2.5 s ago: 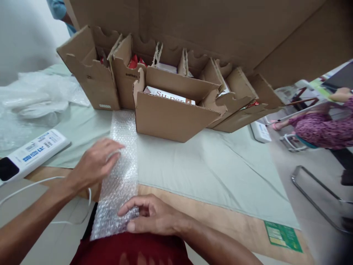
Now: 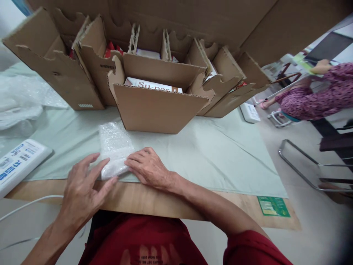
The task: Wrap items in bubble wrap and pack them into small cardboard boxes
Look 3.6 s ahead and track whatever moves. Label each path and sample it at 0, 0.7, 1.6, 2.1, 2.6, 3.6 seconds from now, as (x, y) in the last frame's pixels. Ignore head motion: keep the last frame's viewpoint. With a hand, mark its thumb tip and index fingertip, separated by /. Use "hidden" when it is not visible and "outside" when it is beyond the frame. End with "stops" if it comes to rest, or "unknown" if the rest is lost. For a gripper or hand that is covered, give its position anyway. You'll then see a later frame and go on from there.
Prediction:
clear bubble wrap strip: (115, 151) (116, 150) (164, 179) (211, 78) (194, 93) hidden
left hand: (111, 174)/(111, 161) (100, 164)/(91, 152) (158, 172)/(154, 148) (154, 104)/(160, 95) (154, 100)/(159, 95) (153, 101)/(160, 97)
right hand: (128, 168)/(125, 166) (126, 160)/(122, 152) (169, 178)/(168, 167) (220, 64)/(222, 66) (199, 87)/(195, 89) unknown

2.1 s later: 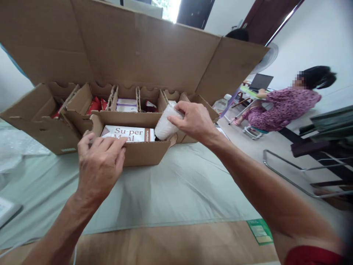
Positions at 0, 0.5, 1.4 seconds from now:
clear bubble wrap strip: (167, 122) (160, 132) hidden
right hand: (170, 114)/(173, 114) (161, 128)/(161, 128) unknown

